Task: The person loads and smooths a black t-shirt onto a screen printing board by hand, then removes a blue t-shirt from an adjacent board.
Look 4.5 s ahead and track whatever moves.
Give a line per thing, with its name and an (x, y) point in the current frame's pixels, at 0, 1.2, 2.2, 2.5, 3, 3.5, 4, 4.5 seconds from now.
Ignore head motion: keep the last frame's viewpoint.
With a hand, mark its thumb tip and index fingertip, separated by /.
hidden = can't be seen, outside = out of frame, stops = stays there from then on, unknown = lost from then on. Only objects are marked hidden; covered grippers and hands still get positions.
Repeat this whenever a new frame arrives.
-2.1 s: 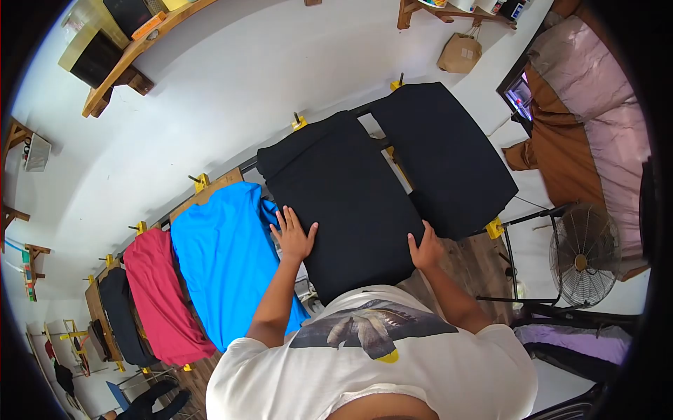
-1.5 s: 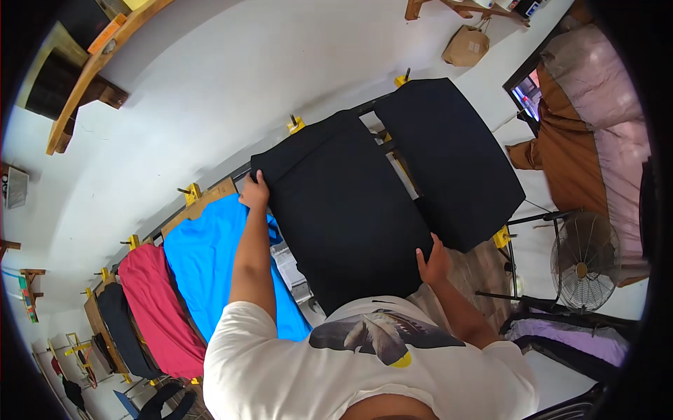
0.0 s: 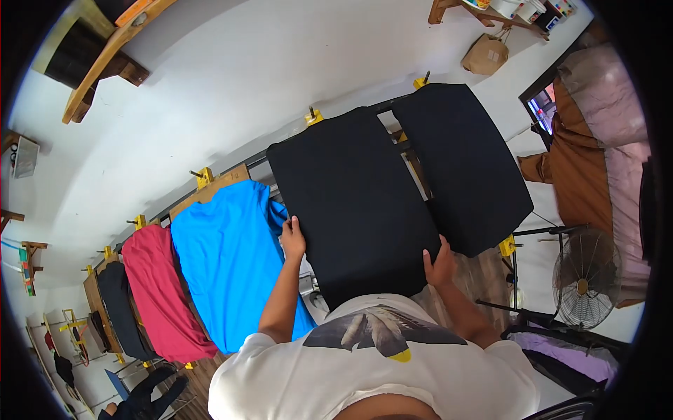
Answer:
left hand: (295, 216)/(293, 219) (293, 212)/(294, 211) (295, 206)/(292, 213) (293, 211)/(291, 215) (291, 194)/(281, 203) stops
right hand: (427, 251)/(442, 235) (427, 252)/(444, 237) (427, 253)/(443, 236) (427, 252)/(444, 236) (427, 252)/(444, 236) (398, 234)/(412, 209) (346, 125)/(361, 106) (295, 170)/(297, 146)

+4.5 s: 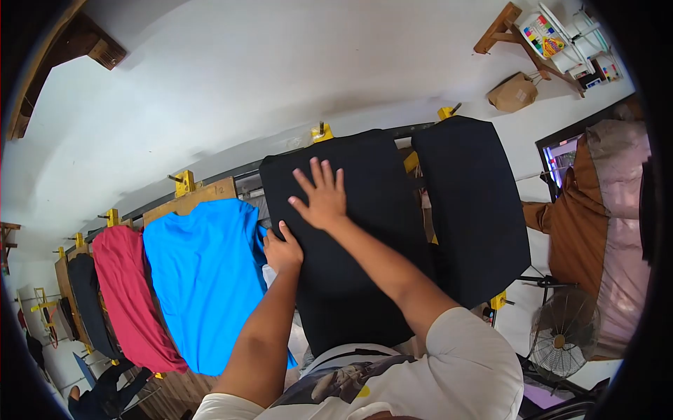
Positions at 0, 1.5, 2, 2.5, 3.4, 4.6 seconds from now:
right hand: (293, 198)/(299, 169) (353, 215)/(374, 188) (383, 159)/(405, 143) (386, 202)/(397, 178) (297, 203)/(299, 170) (412, 244)/(426, 221)

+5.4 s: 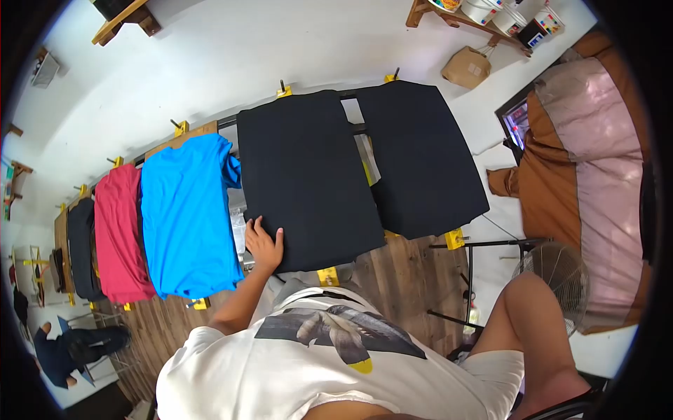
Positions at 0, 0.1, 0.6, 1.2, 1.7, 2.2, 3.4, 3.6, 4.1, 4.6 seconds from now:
left hand: (279, 230)/(259, 218) (280, 235)/(260, 224) (277, 239)/(254, 236) (277, 239)/(253, 236) (268, 241)/(248, 239) (255, 242)/(264, 248) (246, 245)/(255, 244) (252, 244)/(258, 245) (244, 195)/(248, 197) (241, 189)/(253, 190)

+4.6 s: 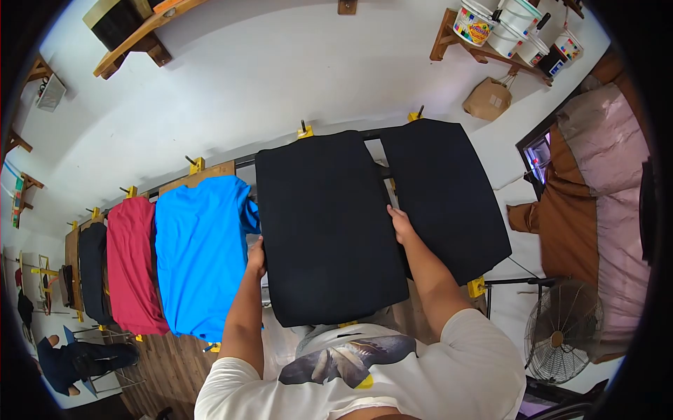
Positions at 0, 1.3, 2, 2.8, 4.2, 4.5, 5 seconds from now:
right hand: (387, 204)/(381, 208) (389, 193)/(388, 194) (383, 198)/(384, 199) (385, 196)/(388, 190) (388, 192)/(386, 193) (393, 190)/(387, 195) (390, 187)/(385, 194)

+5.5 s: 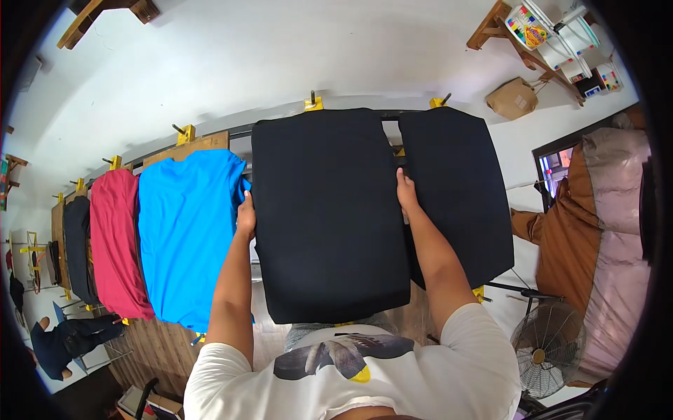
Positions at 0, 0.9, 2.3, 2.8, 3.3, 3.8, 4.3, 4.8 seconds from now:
left hand: (247, 191)/(259, 196) (247, 186)/(255, 186) (248, 130)/(262, 139) (249, 119)/(253, 126) (282, 128)/(272, 122) (319, 139)/(311, 117) (287, 130)/(274, 115) (291, 133)/(274, 110)
right hand: (400, 168)/(392, 176) (403, 163)/(395, 168) (382, 116)/(383, 133) (379, 110)/(382, 113) (354, 112)/(363, 113) (310, 141)/(319, 119) (343, 121)/(353, 104) (335, 137)/(345, 112)

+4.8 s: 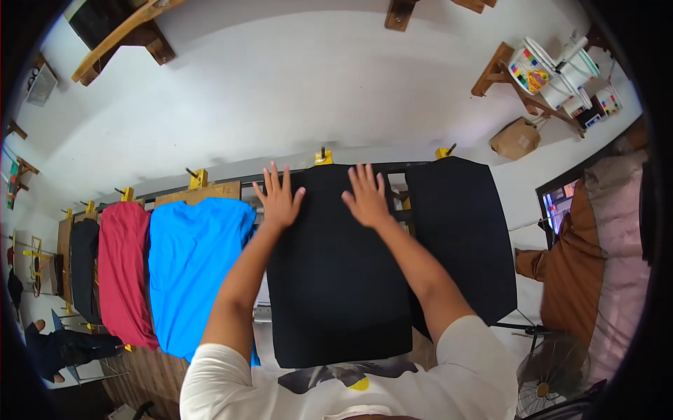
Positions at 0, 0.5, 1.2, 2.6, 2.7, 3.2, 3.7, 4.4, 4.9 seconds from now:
left hand: (302, 189)/(285, 166) (312, 366)/(303, 345) (331, 369)/(321, 348) (330, 359)/(313, 337) (341, 346)/(329, 323) (314, 260)/(296, 234) (283, 195)/(265, 181) (316, 349)/(303, 325) (315, 360)/(300, 340)
right hand: (344, 195)/(354, 170) (377, 344)/(395, 320) (361, 360)/(368, 336) (357, 347)/(371, 322) (343, 338)/(356, 312) (344, 321)/(358, 295) unknown

